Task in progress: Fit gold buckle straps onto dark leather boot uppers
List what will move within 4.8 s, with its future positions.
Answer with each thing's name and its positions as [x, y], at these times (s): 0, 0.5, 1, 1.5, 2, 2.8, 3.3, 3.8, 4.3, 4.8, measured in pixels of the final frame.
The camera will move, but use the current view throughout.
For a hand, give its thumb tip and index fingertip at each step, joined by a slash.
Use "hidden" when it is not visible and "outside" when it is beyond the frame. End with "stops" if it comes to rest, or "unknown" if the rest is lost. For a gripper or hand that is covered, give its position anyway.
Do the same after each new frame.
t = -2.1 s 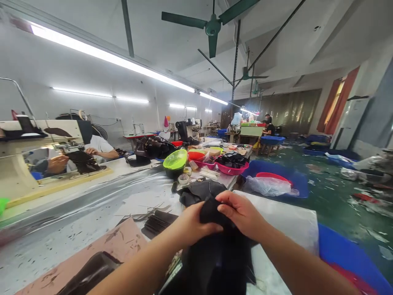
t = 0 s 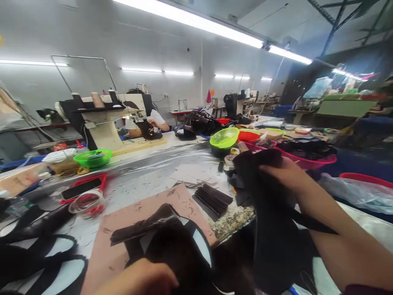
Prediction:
black fabric boot lining: [273, 221] [200, 248] [177, 264] [154, 271] hidden hidden hidden hidden hidden hidden
dark leather boot upper with gold buckle: [163, 242] [156, 231] [147, 235] [112, 235] [119, 270] [113, 269] [109, 279] [111, 281] [111, 282] [109, 285]
right hand: [256, 169]/[253, 162] [179, 218]/[177, 213] [163, 217]/[160, 213] [163, 225]/[154, 211] [163, 263]/[167, 266] [153, 274]/[154, 285] [150, 247]/[156, 252] [144, 241]/[153, 244] [146, 242]/[153, 246] [143, 241]/[155, 241]

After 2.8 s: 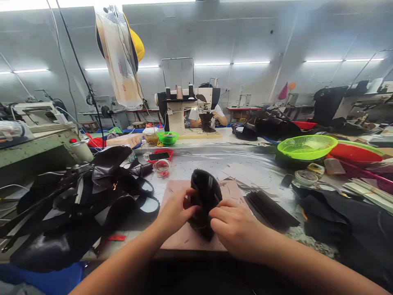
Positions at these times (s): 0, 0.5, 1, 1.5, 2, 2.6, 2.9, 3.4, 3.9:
dark leather boot upper with gold buckle: [204, 203] [207, 206] [206, 208] [206, 208] [208, 208] [209, 216] [215, 230] [217, 231] [220, 234]
left hand: [196, 207]/[196, 199] [200, 206]/[203, 201] [203, 204]/[203, 199] [204, 204]/[202, 200] [200, 208]/[202, 206] [195, 213]/[208, 209] [195, 217]/[195, 223] [200, 219]/[205, 215] [194, 227]/[215, 217]
right hand: [218, 225]/[218, 233] [219, 206]/[224, 212] [215, 200]/[221, 205] [216, 201]/[222, 207] [216, 199]/[224, 204] [209, 205]/[219, 210] [221, 215]/[233, 218] [211, 215]/[216, 215] [220, 212]/[229, 212]

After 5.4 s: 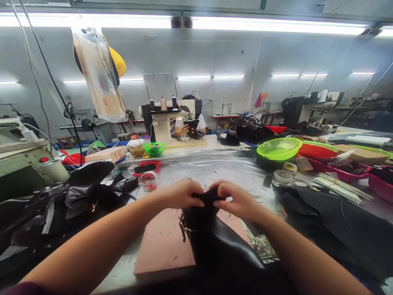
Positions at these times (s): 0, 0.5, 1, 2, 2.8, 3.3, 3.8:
dark leather boot upper with gold buckle: [215, 238] [225, 235] [226, 237] [218, 247] [193, 230] [184, 231] [186, 236]
left hand: [203, 207]/[199, 206] [207, 201]/[202, 203] [207, 204]/[214, 202] [183, 241]/[185, 248] [168, 238]/[177, 237] [160, 239]/[174, 235] [160, 244]/[174, 238]
right hand: [215, 203]/[224, 201] [211, 196]/[219, 198] [209, 197]/[215, 197] [222, 173]/[223, 173] [217, 201]/[216, 202] [210, 228]/[203, 225] [215, 241]/[212, 246]

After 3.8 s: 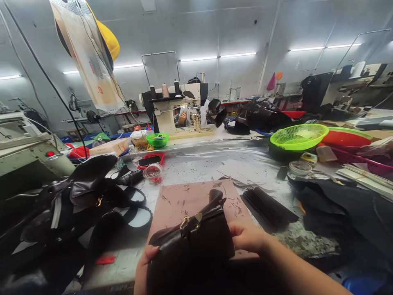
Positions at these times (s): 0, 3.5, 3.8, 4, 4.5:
dark leather boot upper with gold buckle: [192, 239] [184, 204] stops
left hand: [164, 248]/[179, 241] [166, 223]/[173, 210] unknown
right hand: [225, 248]/[222, 251] [185, 220]/[184, 210] [186, 225]/[179, 221] [197, 229]/[189, 232] [200, 231]/[190, 222]

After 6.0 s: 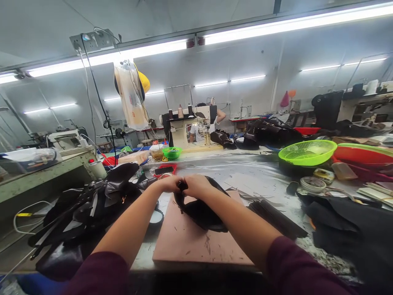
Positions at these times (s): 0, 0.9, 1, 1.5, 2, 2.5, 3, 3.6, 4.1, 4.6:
dark leather boot upper with gold buckle: [203, 208] [201, 211] [201, 211] [202, 209] [202, 209] [204, 207] [204, 204] [209, 198] [204, 209] [207, 210]
left hand: [178, 192]/[185, 188] [179, 192]/[183, 190] [181, 192]/[184, 190] [189, 191]/[186, 191] [187, 188]/[185, 186] [195, 183]/[195, 183] [202, 188]/[202, 179] [208, 229]/[215, 229] [195, 246]/[199, 238] [204, 242]/[200, 249]
right hand: [185, 190]/[184, 184] [186, 191]/[183, 188] [185, 191]/[184, 189] [188, 185]/[188, 186] [190, 184]/[189, 186] [211, 204]/[211, 199] [208, 218]/[206, 210] [209, 204]/[208, 195] [212, 235]/[211, 224] [219, 234]/[219, 230]

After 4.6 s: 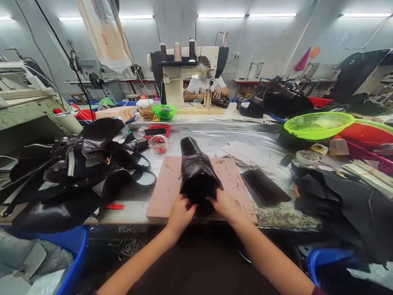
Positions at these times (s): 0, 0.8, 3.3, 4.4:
dark leather boot upper with gold buckle: [199, 176] [200, 175] [213, 170] hidden
left hand: [194, 204]/[191, 210] [196, 208]/[192, 213] [206, 190]/[212, 184] [214, 221]/[215, 222]
right hand: [210, 198]/[210, 194] [209, 198]/[210, 194] [217, 186]/[207, 178] unknown

